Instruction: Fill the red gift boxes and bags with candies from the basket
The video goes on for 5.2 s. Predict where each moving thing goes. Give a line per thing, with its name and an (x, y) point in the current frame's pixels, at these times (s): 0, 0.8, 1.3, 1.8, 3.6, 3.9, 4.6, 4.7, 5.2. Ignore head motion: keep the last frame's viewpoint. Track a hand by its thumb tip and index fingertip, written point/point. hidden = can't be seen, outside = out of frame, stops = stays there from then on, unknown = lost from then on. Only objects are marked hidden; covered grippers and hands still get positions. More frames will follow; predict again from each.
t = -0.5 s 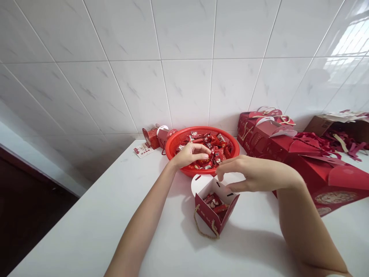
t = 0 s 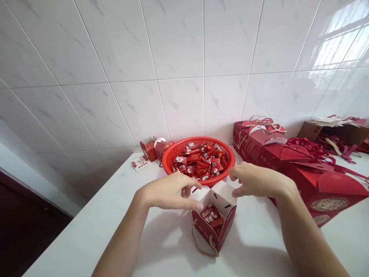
dark red gift box with gold rope handles: (214, 219) (203, 236) (207, 234) (208, 237) (211, 230) (221, 227) (221, 224) (221, 224) (210, 222)
left hand: (203, 207)/(201, 192) (198, 222)/(196, 205) unknown
right hand: (235, 194)/(234, 186) (227, 256)/(220, 240) (218, 226)/(222, 213) unknown

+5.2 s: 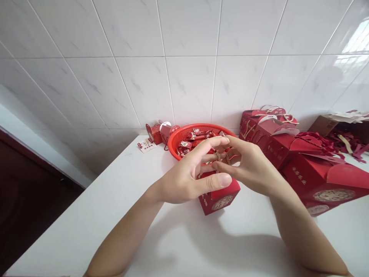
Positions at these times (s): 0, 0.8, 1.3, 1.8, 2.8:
dark red gift box with gold rope handles: (219, 192) (341, 127) (344, 131) (308, 132) (325, 139)
left hand: (230, 177)/(233, 142) (210, 156)/(209, 158) (208, 157)/(207, 165) (207, 156)/(207, 164) (206, 156)/(203, 165)
right hand: (216, 162)/(213, 151) outside (352, 97)/(358, 89) (301, 111)/(301, 109) (335, 112)/(331, 108)

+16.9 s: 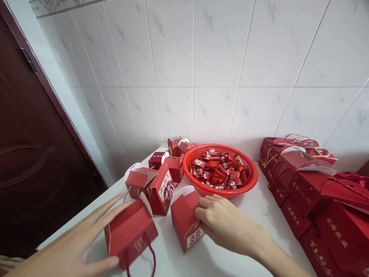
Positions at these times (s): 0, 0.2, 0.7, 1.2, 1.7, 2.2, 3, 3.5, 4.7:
red double-happiness gift box with white interior: (189, 221) (193, 225) (198, 234) (190, 238) (188, 238) (201, 237) (213, 228) stops
red double-happiness gift box with red cord: (128, 209) (127, 203) (124, 196) stops
right hand: (203, 218)/(204, 226) (207, 219)/(208, 230) (206, 246)/(214, 250) outside/(195, 258) (198, 243)/(213, 231) (222, 273)/(228, 232) (241, 179)/(241, 177) (224, 183)/(222, 179) (231, 182)/(227, 182)

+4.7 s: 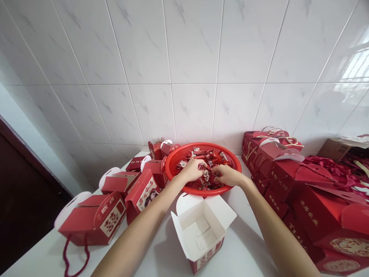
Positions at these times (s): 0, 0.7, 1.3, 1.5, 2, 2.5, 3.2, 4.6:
bunch of red wrapped candies: (214, 176) (218, 164) (222, 163) (222, 162) (223, 161) (224, 161) (224, 160) (215, 160)
left hand: (202, 171)/(208, 169) (202, 165)/(207, 159) (199, 174)/(205, 174) (201, 180)/(208, 180) (207, 192)/(216, 186) (207, 186)/(205, 189) (206, 193)/(216, 197) (215, 161)/(207, 163)
right hand: (217, 180)/(214, 180) (216, 164)/(217, 163) (217, 160)/(220, 158) (217, 159)/(220, 157) (218, 156)/(222, 156) (219, 155)/(222, 155) (220, 155)/(223, 155) (215, 166)/(214, 158)

